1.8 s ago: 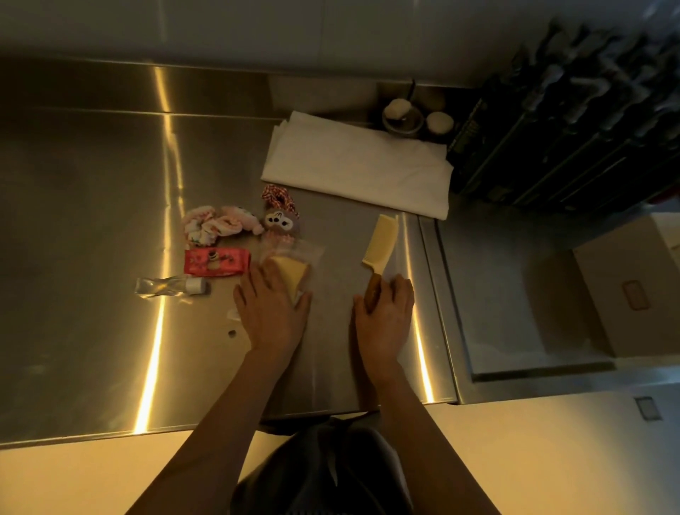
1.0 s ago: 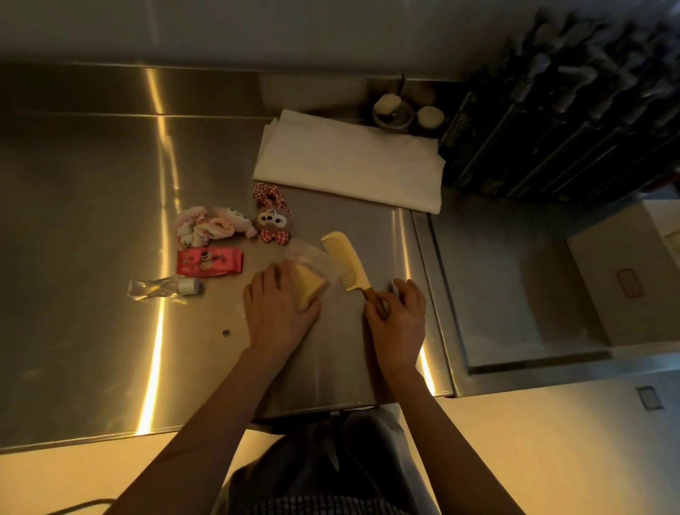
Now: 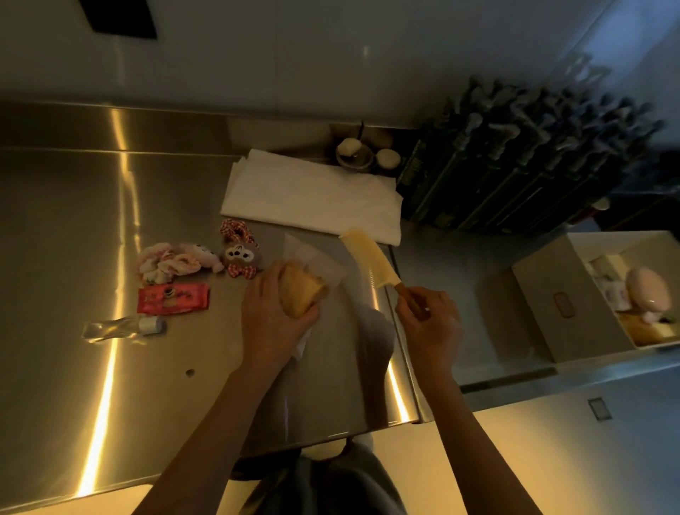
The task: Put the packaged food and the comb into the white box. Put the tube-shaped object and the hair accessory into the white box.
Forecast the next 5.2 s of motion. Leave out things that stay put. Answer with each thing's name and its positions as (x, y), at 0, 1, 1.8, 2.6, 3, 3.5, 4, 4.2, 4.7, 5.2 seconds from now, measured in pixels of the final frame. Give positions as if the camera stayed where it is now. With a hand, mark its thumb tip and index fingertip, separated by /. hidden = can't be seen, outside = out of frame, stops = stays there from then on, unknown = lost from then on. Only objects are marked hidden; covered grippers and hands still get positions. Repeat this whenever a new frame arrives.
yellow food in clear bag: (303, 285) (620, 330) (661, 263) (649, 308) (639, 304) stops
yellow comb with wooden handle: (377, 265) outside outside outside (652, 254) (660, 268) (668, 281) (671, 286) (671, 286) hidden
left hand: (319, 302)/(284, 259) outside/(671, 312) outside outside/(672, 265) outside/(663, 273) outside outside outside/(672, 347) outside outside
right hand: (400, 301)/(408, 292) outside outside outside outside outside outside outside (630, 449)/(595, 420) (491, 471)/(468, 443)

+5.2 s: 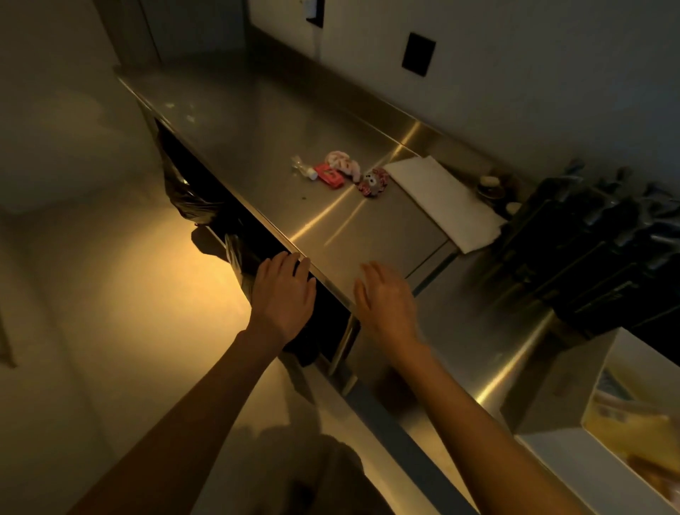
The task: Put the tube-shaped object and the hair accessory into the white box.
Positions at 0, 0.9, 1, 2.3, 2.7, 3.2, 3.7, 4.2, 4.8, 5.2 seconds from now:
clear tube with white cap: (304, 169) (304, 169) (304, 169) (305, 173) (303, 173) (314, 156) (390, 167) (522, 293) (679, 390) outside
red-pink packet: (329, 175) (329, 175) (329, 175) (323, 170) (324, 175) (344, 164) (433, 179) (587, 344) outside outside
left hand: (311, 278)/(303, 263) (320, 177)/(316, 171) (315, 177)/(313, 166) (302, 171)/(303, 171) (302, 173)/(301, 169) (313, 157)/(314, 150) (386, 168)/(389, 156) (513, 302)/(524, 286) (662, 403)/outside outside
right hand: (360, 282)/(364, 266) (359, 176)/(362, 168) (356, 173)/(362, 164) (319, 171)/(335, 172) (321, 181)/(336, 176) (337, 168)/(355, 168) (421, 190)/(446, 182) (567, 348)/(603, 354) outside outside

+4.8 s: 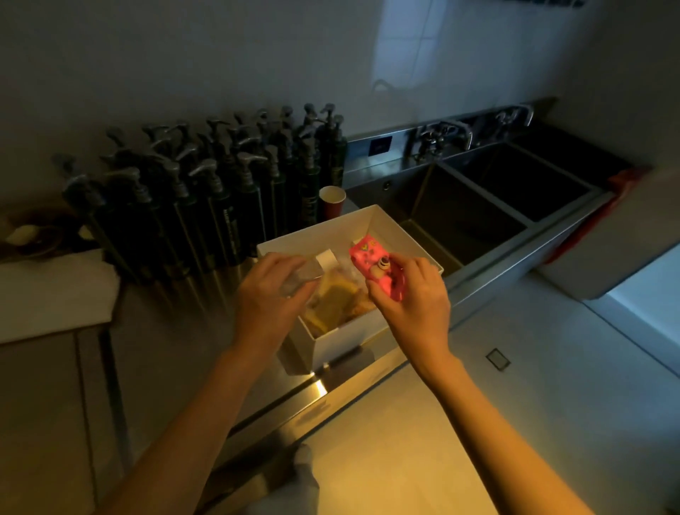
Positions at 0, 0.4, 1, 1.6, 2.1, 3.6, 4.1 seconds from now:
clear tube with white cap: (311, 269) (326, 221) (315, 237) hidden hidden hidden hidden
red-pink packet: (377, 267) (379, 220) (351, 240) (336, 257) stops
left hand: (316, 286)/(306, 259) (329, 233)/(322, 217) (313, 247)/(308, 233) (301, 232)/(290, 228) (287, 241)/(263, 239) outside outside
right hand: (367, 279)/(387, 257) (370, 224)/(387, 207) (355, 238)/(358, 222) (357, 224)/(352, 212) (329, 221)/(317, 207) outside outside

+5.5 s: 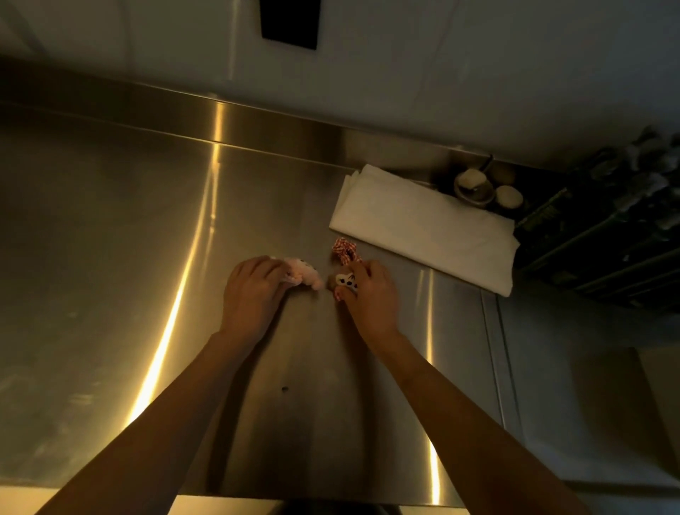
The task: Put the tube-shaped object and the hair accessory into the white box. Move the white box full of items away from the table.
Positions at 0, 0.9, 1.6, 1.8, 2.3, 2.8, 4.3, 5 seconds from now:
pale pink scrunchie: (297, 273) (411, 240) outside outside outside outside outside outside
plush-face hair tie with red gingham: (345, 271) (480, 271) outside outside outside outside outside outside
left hand: (291, 281)/(283, 274) (412, 268)/(399, 246) outside outside outside outside outside outside
right hand: (340, 290)/(350, 268) (468, 301)/(504, 263) outside outside outside outside outside outside

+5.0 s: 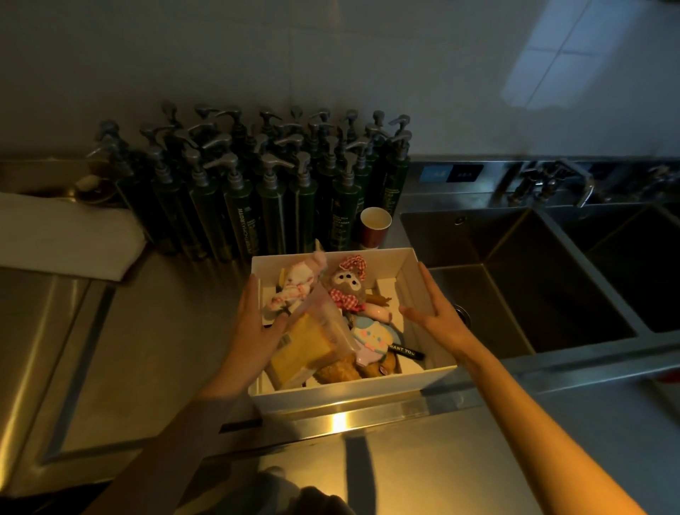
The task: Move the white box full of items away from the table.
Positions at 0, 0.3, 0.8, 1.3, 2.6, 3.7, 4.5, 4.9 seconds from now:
white open box: (344, 327) (341, 327) (328, 329) (364, 358) (420, 408) outside outside outside
left hand: (289, 309)/(260, 271) (282, 310)/(254, 270) (274, 311)/(263, 260) (313, 315)/(312, 266) (376, 360)/(392, 299) outside outside outside
right hand: (402, 307)/(422, 261) (399, 308)/(422, 267) (391, 332)/(417, 286) (430, 381)/(472, 344) (507, 465)/(543, 429) outside outside outside

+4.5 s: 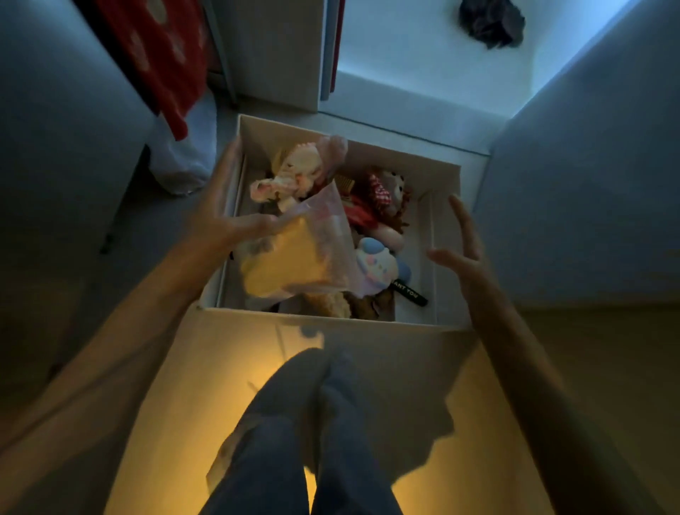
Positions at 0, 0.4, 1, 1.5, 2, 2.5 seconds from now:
white open box: (342, 226) (328, 127) (312, 118) (302, 153) (294, 164) (294, 162)
left hand: (286, 219)/(245, 132) (283, 120)/(247, 71) (286, 116)/(260, 87) (286, 153)/(262, 135) (277, 168)/(254, 154) (279, 166)/(256, 158)
right hand: (425, 254)/(446, 194) (390, 136)/(398, 93) (350, 120)/(353, 91) (330, 153)/(329, 129) (318, 158)/(315, 137) (321, 160)/(316, 141)

